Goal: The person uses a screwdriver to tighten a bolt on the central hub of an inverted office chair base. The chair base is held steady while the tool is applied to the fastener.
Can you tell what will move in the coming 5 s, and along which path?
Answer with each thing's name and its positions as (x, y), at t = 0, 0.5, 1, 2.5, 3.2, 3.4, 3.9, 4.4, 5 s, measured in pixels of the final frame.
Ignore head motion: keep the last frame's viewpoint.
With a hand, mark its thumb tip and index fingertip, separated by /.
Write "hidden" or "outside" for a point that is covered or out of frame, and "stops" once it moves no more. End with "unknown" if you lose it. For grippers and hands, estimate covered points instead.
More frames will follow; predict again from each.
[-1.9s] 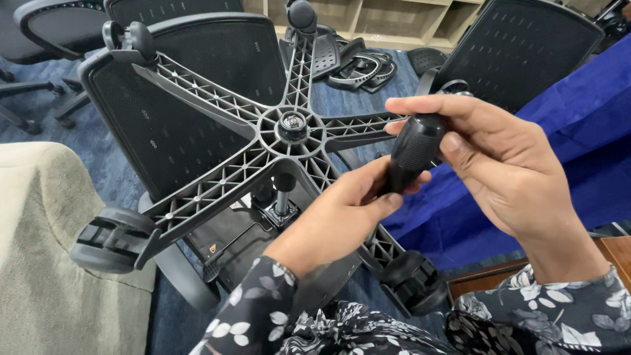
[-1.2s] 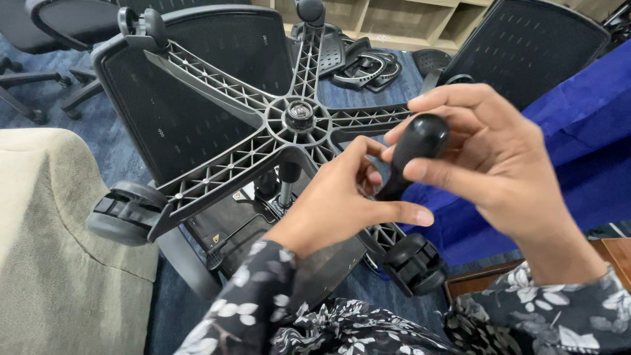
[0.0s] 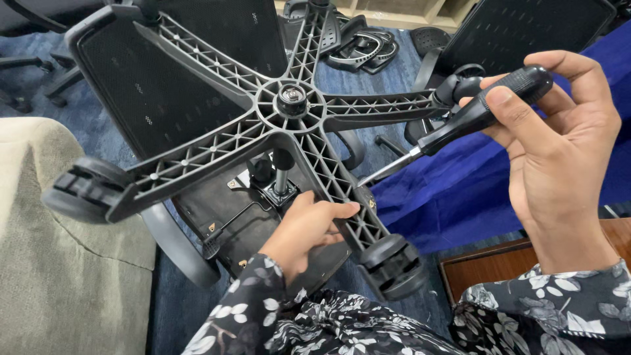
black-handled screwdriver: (461, 123) (450, 113) (451, 99) (415, 118) (412, 116) (396, 119) (352, 119) (340, 111) (347, 118)
left hand: (354, 206)/(338, 206) (308, 207)/(292, 216) (239, 192)/(208, 166) (232, 186)/(239, 137) (337, 212)/(299, 163) (337, 214)/(305, 164) (331, 218)/(297, 164) (326, 142)/(330, 79) (361, 141)/(359, 101)
right hand: (498, 94)/(531, 64) (483, 85)/(520, 54) (484, 64)/(520, 43) (438, 83)/(475, 61) (441, 83)/(474, 50) (416, 90)/(452, 50) (348, 120)/(368, 64) (349, 112)/(363, 66) (355, 83)/(365, 74)

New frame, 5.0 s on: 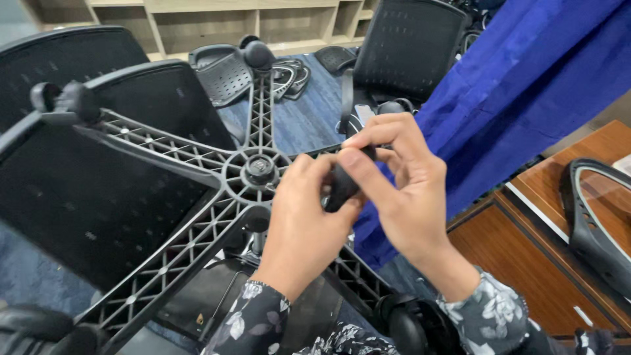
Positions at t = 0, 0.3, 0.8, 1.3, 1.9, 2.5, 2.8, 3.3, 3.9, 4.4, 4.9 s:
black-handled screwdriver: (343, 183) (345, 165) (358, 174) (368, 168) (349, 164) (342, 169) (344, 172) (355, 157) (344, 172) (350, 168) (351, 163)
left hand: (357, 197)/(343, 163) (363, 171)/(347, 118) (373, 184)/(347, 148) (374, 192)/(363, 139) (367, 180)/(357, 132) (354, 192)/(343, 130) (343, 179)/(337, 121) (354, 171)/(349, 112) (368, 189)/(358, 123) (366, 190)/(358, 135) (357, 178)/(355, 116)
right hand: (348, 156)/(354, 146) (356, 146)/(349, 122) (360, 152)/(368, 136) (390, 167)/(373, 143) (359, 158)/(359, 138) (333, 168)/(345, 139) (365, 160)/(351, 135) (357, 153)/(371, 129) (344, 161)/(356, 143) (354, 160)/(358, 133) (362, 157)/(363, 131)

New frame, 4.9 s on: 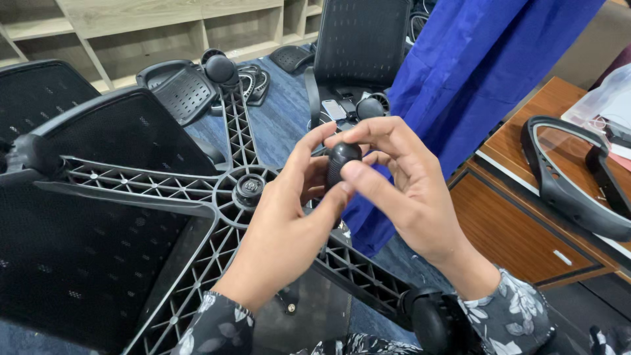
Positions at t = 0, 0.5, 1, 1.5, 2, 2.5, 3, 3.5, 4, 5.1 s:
black-handled screwdriver: (341, 176) (330, 180) (339, 181) (334, 186) (340, 176) (337, 189) (337, 195) (327, 193) (324, 192) (332, 185)
left hand: (350, 189)/(335, 125) (355, 203)/(333, 130) (347, 209)/(330, 138) (341, 197)/(335, 128) (354, 202)/(350, 152) (355, 203)/(331, 183) (323, 205)/(334, 163) (348, 209)/(328, 181) (333, 217)/(331, 147) (355, 190)/(309, 131)
right hand: (352, 168)/(348, 140) (344, 175)/(324, 145) (327, 181)/(336, 149) (331, 185)/(330, 153) (343, 184)/(350, 144) (338, 190)/(336, 155) (366, 181)/(340, 154) (340, 192)/(328, 156) (323, 191)/(324, 162) (334, 178)/(314, 147)

